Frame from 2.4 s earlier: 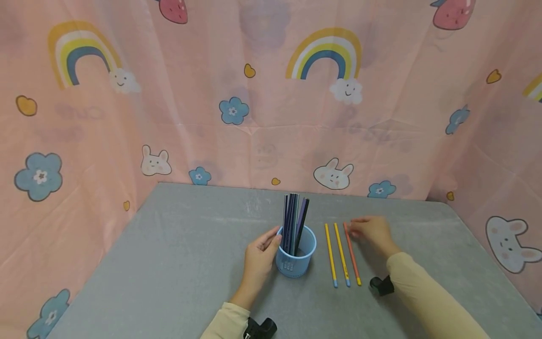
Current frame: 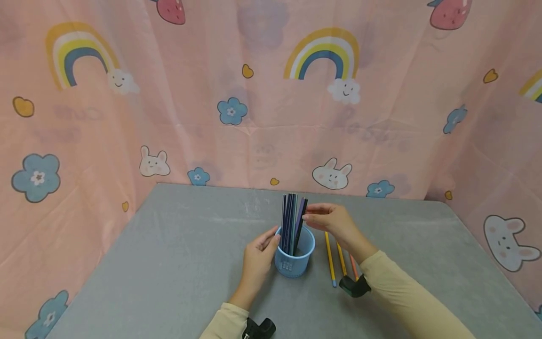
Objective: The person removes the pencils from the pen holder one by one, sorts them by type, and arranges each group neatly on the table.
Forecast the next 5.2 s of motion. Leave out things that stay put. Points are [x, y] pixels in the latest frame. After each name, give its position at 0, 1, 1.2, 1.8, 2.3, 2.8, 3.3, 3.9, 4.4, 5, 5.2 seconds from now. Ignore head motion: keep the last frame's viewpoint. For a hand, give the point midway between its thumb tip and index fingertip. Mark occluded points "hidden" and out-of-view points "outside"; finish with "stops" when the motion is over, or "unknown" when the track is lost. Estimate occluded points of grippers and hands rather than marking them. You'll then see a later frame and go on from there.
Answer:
black pencil: [300, 227] [303, 223] [307, 219] [318, 209] [332, 204] [347, 207] [362, 219] [367, 231] [365, 239] [363, 243] [364, 245]
right hand: [311, 211] [314, 204] [319, 200] [331, 189] [345, 182] [357, 184] [370, 195] [371, 205] [368, 212] [367, 220] [366, 222]

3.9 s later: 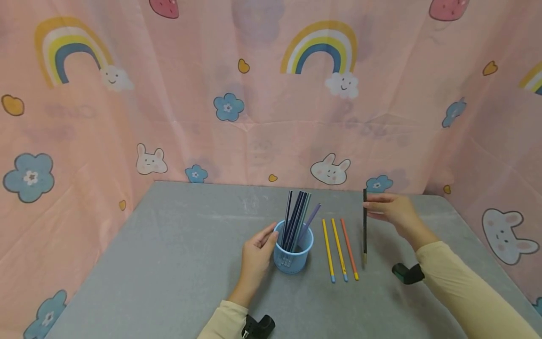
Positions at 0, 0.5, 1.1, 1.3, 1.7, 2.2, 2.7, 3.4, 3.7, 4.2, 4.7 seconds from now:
black pencil: [365, 228] [362, 235] [361, 239] [362, 240] [361, 242] [361, 244] [359, 247] [360, 256] stops
right hand: [369, 201] [366, 208] [365, 216] [365, 218] [363, 221] [362, 223] [362, 225] [357, 218] [343, 214] [330, 215] [323, 216]

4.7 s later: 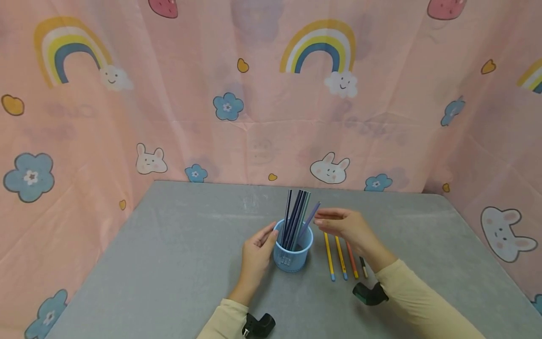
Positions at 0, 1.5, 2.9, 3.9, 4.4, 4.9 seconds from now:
purple pencil: [306, 225] [309, 221] [345, 201] [367, 213] [376, 220] [376, 226]
right hand: [322, 215] [321, 206] [358, 185] [383, 189] [385, 195] [381, 203]

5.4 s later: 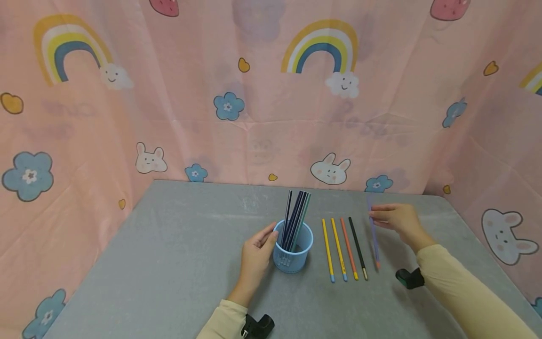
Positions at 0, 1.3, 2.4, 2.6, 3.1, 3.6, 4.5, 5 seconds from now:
purple pencil: [374, 235] [369, 244] stops
right hand: [377, 210] [371, 225] [371, 221] [366, 219] [348, 219] [336, 222] [319, 230] [317, 231]

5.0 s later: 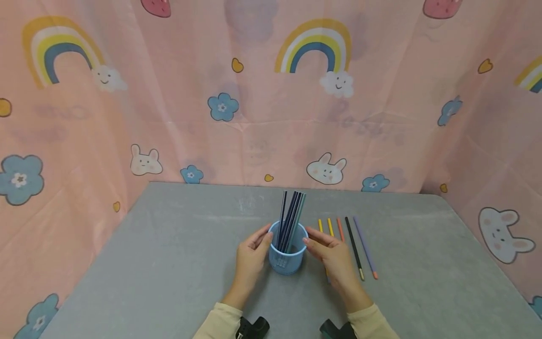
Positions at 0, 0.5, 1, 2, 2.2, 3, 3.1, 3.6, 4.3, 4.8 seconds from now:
navy pencil with white stripes: [282, 220] [282, 220] [282, 220] [281, 220] [281, 221] [279, 210] [278, 208] [267, 204] [257, 224] [254, 234]
left hand: [280, 228] [280, 226] [286, 211] [292, 207] [293, 207] [288, 188] [287, 185] [274, 179] [269, 197] [266, 208]

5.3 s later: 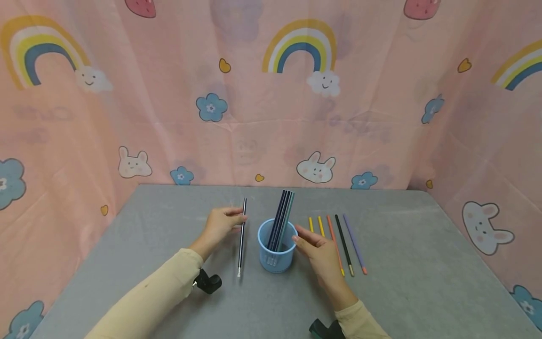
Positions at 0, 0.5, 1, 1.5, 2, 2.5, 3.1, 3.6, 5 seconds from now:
navy pencil with white stripes: [242, 237] [242, 242] [242, 245] [243, 245] [243, 245] [242, 246] [242, 250] stops
left hand: [254, 212] [255, 219] [256, 224] [256, 226] [255, 227] [255, 227] [258, 218] [271, 207] [291, 206]

